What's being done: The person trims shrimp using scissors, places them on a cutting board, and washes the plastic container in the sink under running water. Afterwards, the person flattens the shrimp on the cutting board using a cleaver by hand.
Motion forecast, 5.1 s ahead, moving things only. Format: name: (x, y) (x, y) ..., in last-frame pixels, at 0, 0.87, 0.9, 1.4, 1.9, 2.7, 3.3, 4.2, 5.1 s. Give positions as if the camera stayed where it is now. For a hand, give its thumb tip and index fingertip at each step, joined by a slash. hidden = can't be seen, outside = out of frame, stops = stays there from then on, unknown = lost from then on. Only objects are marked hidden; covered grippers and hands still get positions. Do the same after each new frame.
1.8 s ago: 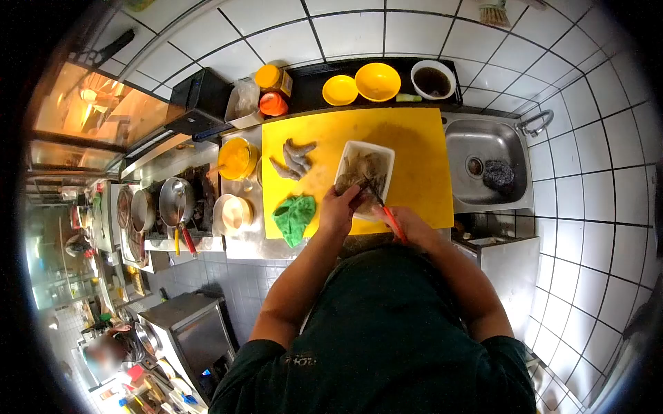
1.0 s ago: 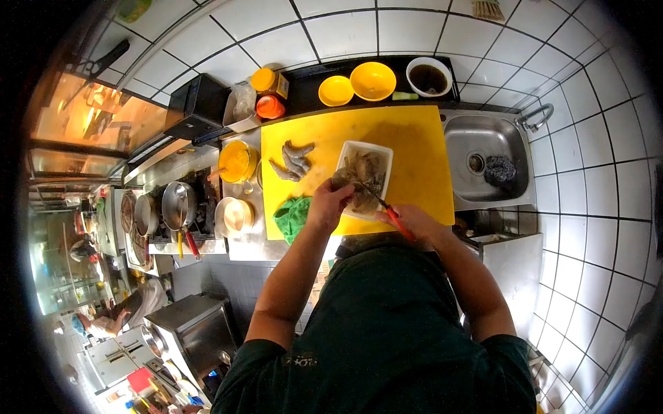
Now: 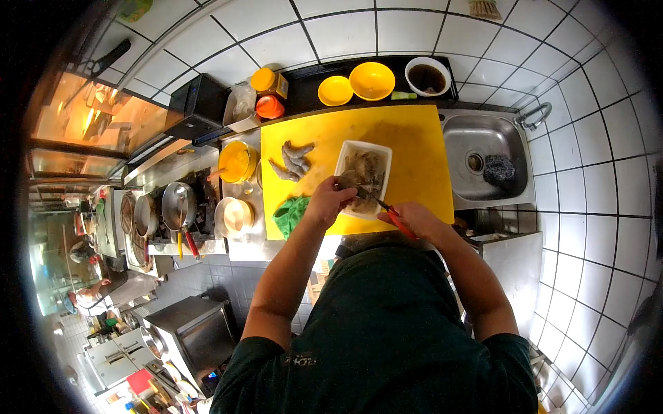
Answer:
raw grey shrimp: (346, 182) (290, 160) (290, 160) (278, 158) stops
raw grey shrimp: hidden hidden hidden hidden hidden (358, 183) (336, 175) (336, 181) (341, 173)
left hand: (354, 189)/(351, 182) (301, 166)/(293, 161) (299, 165)/(291, 160) (350, 189)/(349, 188) (355, 185)/(350, 179) (355, 188)/(353, 183) (344, 178)/(345, 174) (348, 186)/(344, 180) (350, 189)/(347, 177)

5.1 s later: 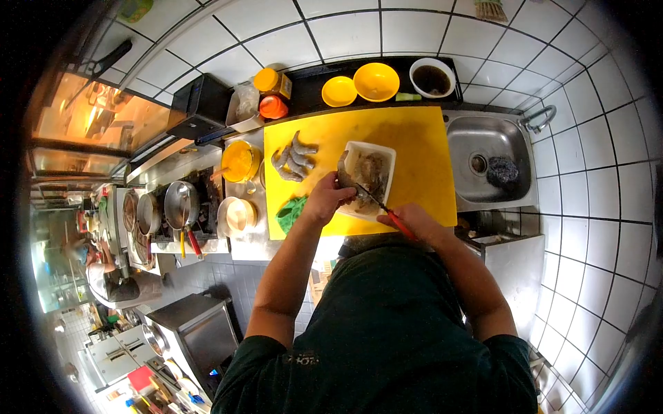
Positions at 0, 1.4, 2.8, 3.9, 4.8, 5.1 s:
red-handled scissors: (390, 213) (406, 211) (388, 205) (391, 209) stops
raw grey shrimp: (344, 175) (280, 156) stops
raw grey shrimp: hidden (366, 171) (343, 188) (330, 182) (337, 184) (339, 185)
left hand: (353, 190)/(351, 178) (358, 171)/(358, 173) (342, 187)/(343, 181) (336, 180)/(332, 175) (340, 183)/(340, 180) (344, 183)/(344, 182)
right hand: (380, 218)/(393, 226) (396, 211)/(403, 229) (376, 202)/(383, 221) (381, 208)/(386, 222) (384, 212)/(391, 224) (383, 214)/(391, 223)

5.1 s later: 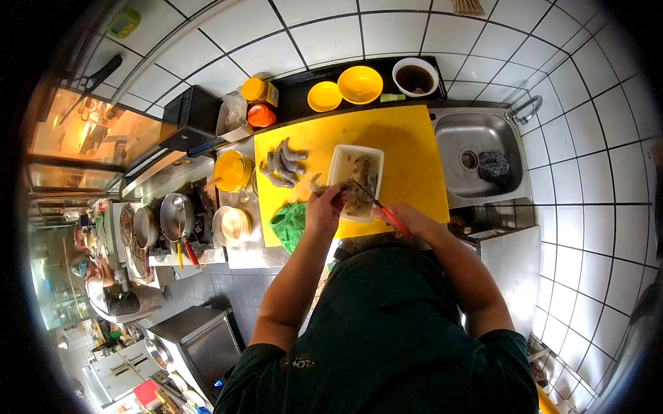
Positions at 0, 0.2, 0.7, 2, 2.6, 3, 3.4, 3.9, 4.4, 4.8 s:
red-handled scissors: (383, 209) (384, 209) (385, 211) (379, 212) (385, 206) (376, 205) (375, 207) (388, 205) (403, 200) (397, 202)
raw grey shrimp: (328, 188) (328, 189) (326, 186) (332, 179) (319, 176) (335, 183) (332, 185) (284, 154) (293, 137) (293, 137)
left hand: (334, 186)/(334, 185) (334, 187)/(334, 185) (336, 191)/(333, 184) (342, 191)/(342, 180) (333, 180)/(326, 172) (343, 188)/(333, 181) (339, 189)/(327, 181) (306, 172)/(298, 161) (373, 170)/(370, 169) (365, 179)/(359, 171)
right hand: (373, 214)/(382, 223) (373, 214)/(383, 222) (376, 217)/(388, 224) (369, 214)/(383, 224) (375, 206)/(389, 229) (364, 202)/(377, 225) (364, 208)/(382, 226) (382, 201)/(390, 228) (402, 193)/(402, 222) (393, 195)/(396, 225)

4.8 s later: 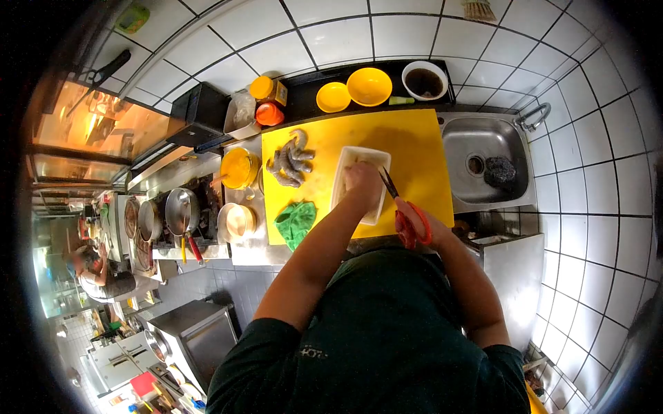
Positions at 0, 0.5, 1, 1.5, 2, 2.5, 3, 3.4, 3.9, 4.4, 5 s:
red-handled scissors: (402, 206) (399, 208) (382, 205) (380, 209) (386, 208) (387, 210) (386, 212) (386, 213) (395, 206) (399, 201) (402, 201)
raw grey shrimp: hidden (351, 169) (338, 187) (331, 189) (333, 184) (335, 181) (337, 179) (338, 180) (288, 158) (284, 167) hidden
left hand: (372, 181)/(366, 173) (351, 168)/(350, 170) (344, 186)/(344, 180) (339, 185)/(340, 182) (338, 184)/(339, 181) (341, 186)/(343, 181) (344, 186)/(346, 182) (344, 186)/(347, 181) (304, 171)/(294, 163) (371, 195)/(372, 189) (354, 174)/(350, 167)
right hand: (399, 199)/(400, 229) (392, 201)/(394, 230) (371, 200)/(379, 226) (370, 207)/(382, 228) (371, 208)/(378, 219) (377, 218)/(389, 220) (378, 219)/(391, 219) (376, 218)/(390, 226) (387, 201)/(393, 225) (390, 195)/(394, 220) (394, 196)/(396, 221)

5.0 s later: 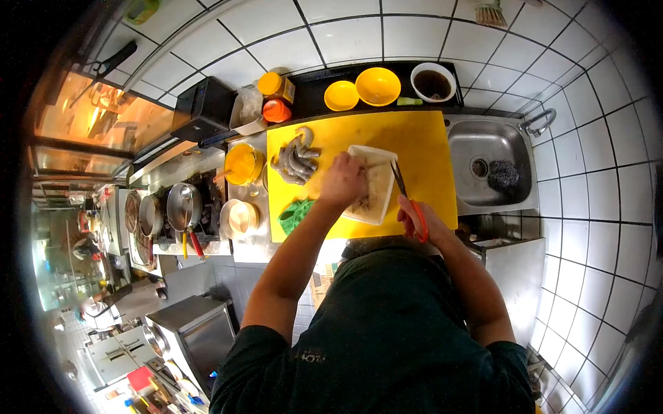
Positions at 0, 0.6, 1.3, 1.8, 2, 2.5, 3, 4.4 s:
red-handled scissors: (408, 202) (389, 210) (387, 211) (392, 211) (393, 210) (393, 211) (391, 210) (399, 205)
raw grey shrimp: (362, 169) (342, 185) (340, 188) (338, 180) (339, 177) (343, 176) (347, 176) hidden
left hand: (361, 174)/(357, 166) (351, 184)/(350, 181) (353, 186)/(351, 181) (351, 183)/(347, 179) (353, 184)/(349, 180) (355, 185)/(351, 180) (358, 190)/(355, 180) (365, 183)/(361, 186)
right hand: (401, 197)/(402, 221) (378, 208)/(387, 230) (377, 211)/(386, 227) (381, 216)/(386, 220) (381, 215)/(388, 217) (384, 217)/(397, 219) (382, 217)/(395, 215) (393, 199)/(396, 226)

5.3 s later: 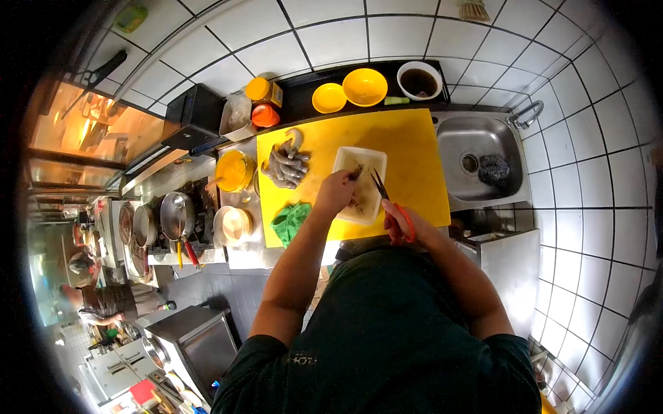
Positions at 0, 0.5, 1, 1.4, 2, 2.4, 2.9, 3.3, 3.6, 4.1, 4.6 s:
raw grey shrimp: (352, 176) (355, 189) (349, 190) (339, 176) (337, 178) (337, 175) (340, 175) (321, 177) (294, 166) (312, 167) (312, 167)
left hand: (354, 183)/(355, 180) (358, 184)/(356, 179) (351, 181)/(350, 177) (351, 180)/(352, 175) (350, 182)/(350, 178) (352, 186)/(350, 180) (350, 190)/(347, 180) (330, 185)/(313, 166) (305, 176)/(289, 160) (326, 203)/(319, 191) (343, 213)/(349, 215)
right hand: (386, 201)/(389, 227) (393, 198)/(393, 226) (389, 199)/(389, 225) (377, 203)/(382, 228) (374, 205)/(384, 228) (373, 209)/(381, 220) (378, 217)/(392, 224) (379, 205)/(393, 226) (381, 202)/(391, 225) (383, 211)/(396, 206) (392, 206)/(404, 194)

